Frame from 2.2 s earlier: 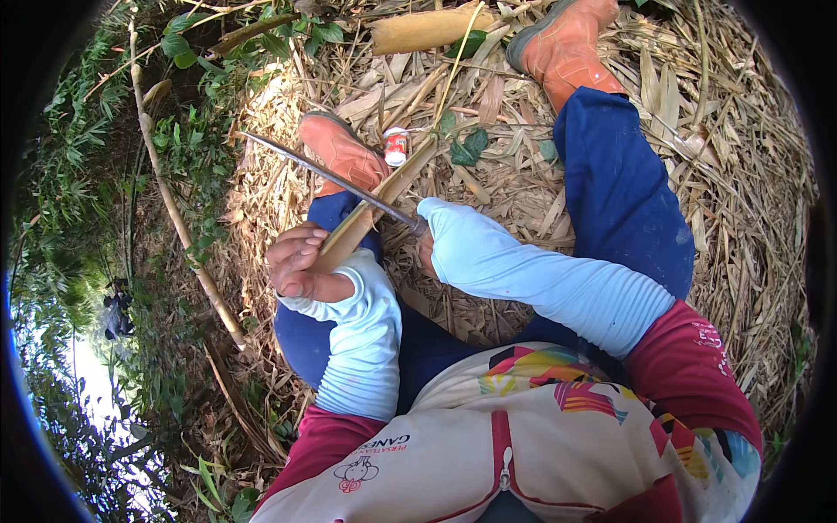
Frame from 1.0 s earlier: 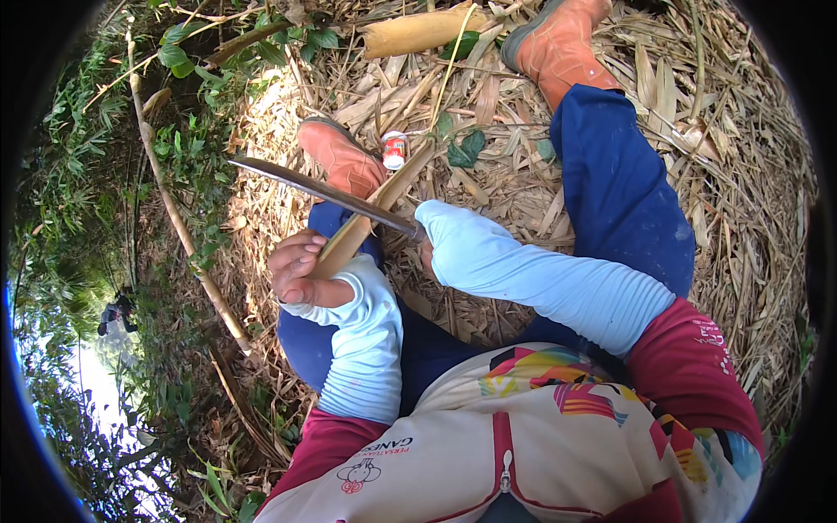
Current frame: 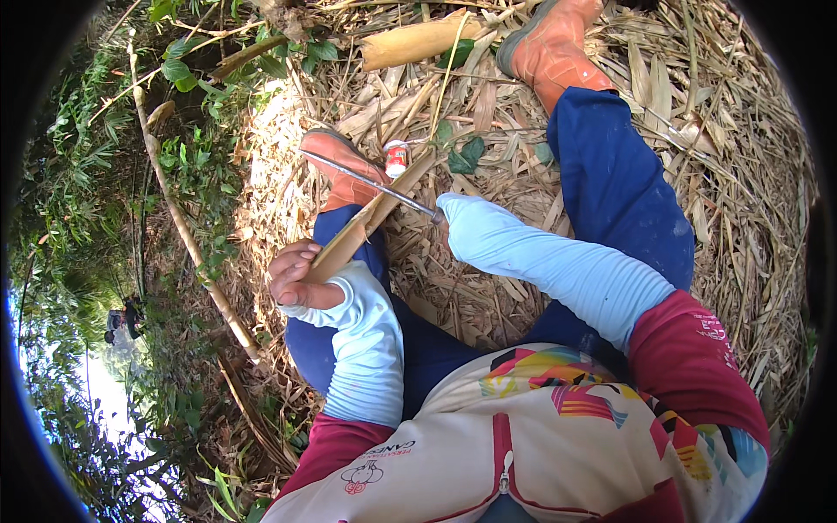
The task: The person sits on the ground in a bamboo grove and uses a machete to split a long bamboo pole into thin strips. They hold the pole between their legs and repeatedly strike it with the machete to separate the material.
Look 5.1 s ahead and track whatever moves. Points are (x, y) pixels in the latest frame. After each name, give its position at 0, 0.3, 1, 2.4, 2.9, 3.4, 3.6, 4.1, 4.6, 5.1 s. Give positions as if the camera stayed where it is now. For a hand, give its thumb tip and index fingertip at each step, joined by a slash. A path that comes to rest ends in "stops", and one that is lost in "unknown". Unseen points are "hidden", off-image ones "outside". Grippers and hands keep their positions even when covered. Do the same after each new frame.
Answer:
machete with long dark blade: (382, 188) (397, 176) (446, 167) (335, 205) (348, 202) (371, 188) (377, 184) (419, 167) (390, 179) (417, 167)
left hand: (284, 310)/(300, 266) (282, 309)/(299, 266) (277, 306)/(297, 264) (278, 307)/(294, 269) (277, 309)/(290, 272) (280, 307)/(294, 269) (277, 309)/(293, 271) (278, 308)/(291, 271) (270, 314)/(286, 276) (270, 312)/(283, 273)
right hand: (443, 227)/(448, 228) (447, 224)/(448, 220) (480, 202)/(480, 197) (418, 250)/(423, 238) (427, 242)/(429, 231) (437, 227)/(438, 219) (439, 223)/(440, 221) (471, 201)/(466, 199) (452, 210)/(453, 210) (464, 200)/(458, 197)

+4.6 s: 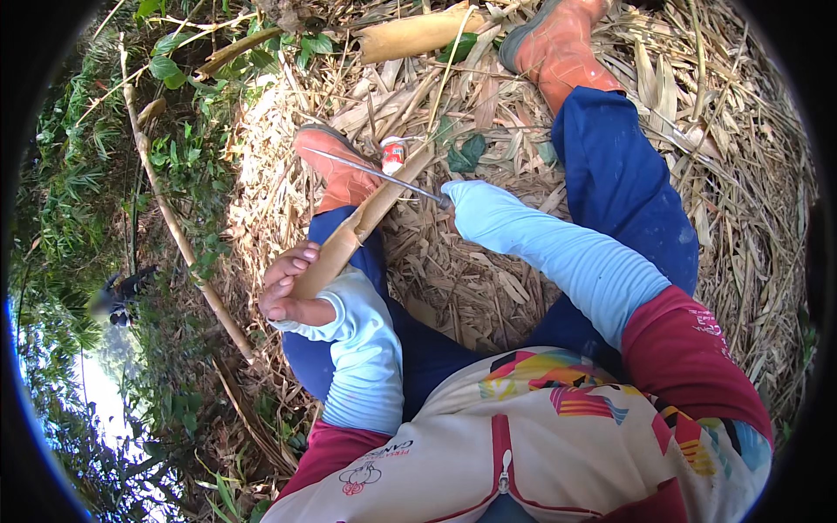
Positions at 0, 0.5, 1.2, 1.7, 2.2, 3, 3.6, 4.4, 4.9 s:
machete with long dark blade: (390, 179) (417, 167) (374, 185) (391, 175) (393, 169) (435, 166) (428, 169) (370, 197) (393, 188)
left hand: (268, 328)/(283, 287) (267, 326)/(280, 284) (263, 326)/(282, 281) (267, 329)/(292, 284) (266, 327)/(286, 286) (268, 331)/(290, 287) (248, 320)/(270, 285) (263, 325)/(276, 289) (266, 322)/(279, 291)
right hand: (454, 213)/(455, 213) (467, 202)/(459, 199) (453, 216)/(442, 206) (448, 212)/(439, 201) (455, 209)/(447, 200) (476, 203)/(475, 203) (470, 206)/(471, 198) (442, 242)/(444, 230) (455, 238)/(453, 231)

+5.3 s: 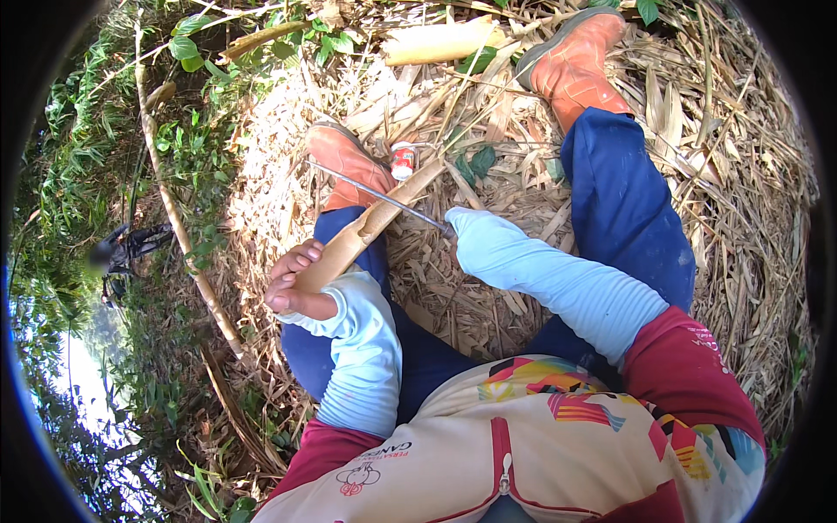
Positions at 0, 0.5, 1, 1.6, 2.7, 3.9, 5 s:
machete with long dark blade: (403, 192) (404, 196) (411, 186) (408, 189) (376, 181) (338, 232) (345, 219)
left hand: (270, 306)/(291, 277) (269, 308)/(284, 280) (268, 305)/(285, 280) (272, 310)/(286, 282) (275, 283)/(293, 272) (296, 280)/(308, 280) (299, 279)/(309, 282)

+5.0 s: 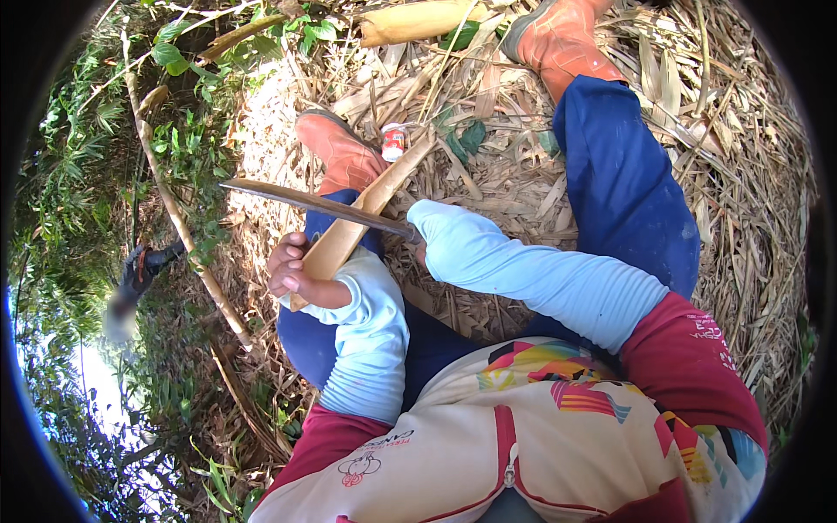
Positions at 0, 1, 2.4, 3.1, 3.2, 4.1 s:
machete with long dark blade: (333, 208) (358, 201) (398, 156) (462, 163) (466, 163) (333, 197)
split tapered bamboo piece: (356, 218) (352, 218) (344, 214) (336, 209) (333, 202) (352, 212)
left hand: (284, 270)/(296, 273) (272, 273)/(286, 271) (262, 272)/(277, 270) (234, 269)/(262, 252) (224, 263)/(252, 247) (271, 287)/(303, 263)
right hand: (429, 244)/(429, 229) (442, 236)/(444, 224) (464, 205)/(463, 197) (491, 201)/(495, 196) (492, 199)/(496, 194) (421, 247)/(422, 229)

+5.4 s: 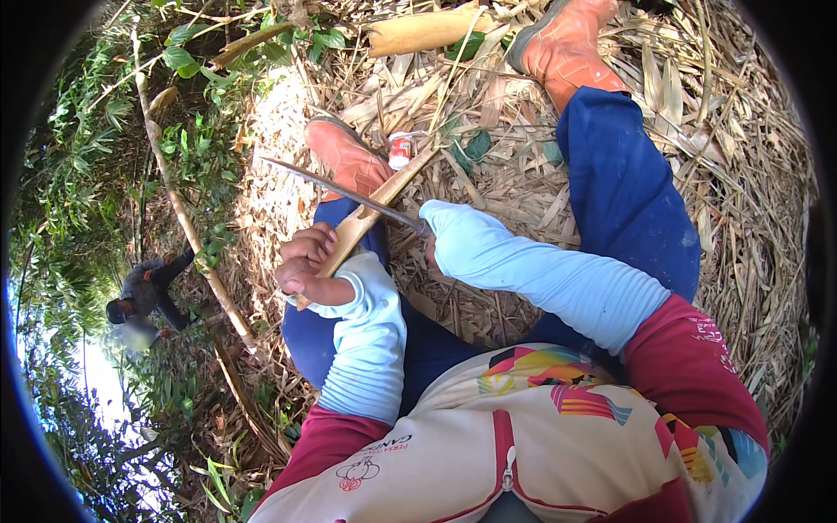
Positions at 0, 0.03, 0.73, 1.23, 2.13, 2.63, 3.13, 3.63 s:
machete with long dark blade: (358, 199) (351, 197) (370, 190) (392, 175) (460, 164) (350, 198) (384, 180) (369, 192)
split tapered bamboo piece: (362, 220) (362, 220) (357, 214) (354, 211) (348, 211) (352, 219) (360, 219) (359, 217)
left hand: (288, 280)/(311, 265) (287, 281)/(310, 266) (271, 278)/(303, 261) (264, 279)/(300, 258) (249, 271)/(287, 257) (281, 269)/(300, 264) (295, 275)/(312, 267) (291, 272)/(312, 265)
right hand: (434, 244)/(436, 231) (434, 245)/(436, 232) (444, 236)/(443, 223) (458, 223)/(456, 211) (499, 202)/(501, 195) (429, 241)/(431, 224) (453, 223)/(452, 213) (450, 226)/(446, 215)

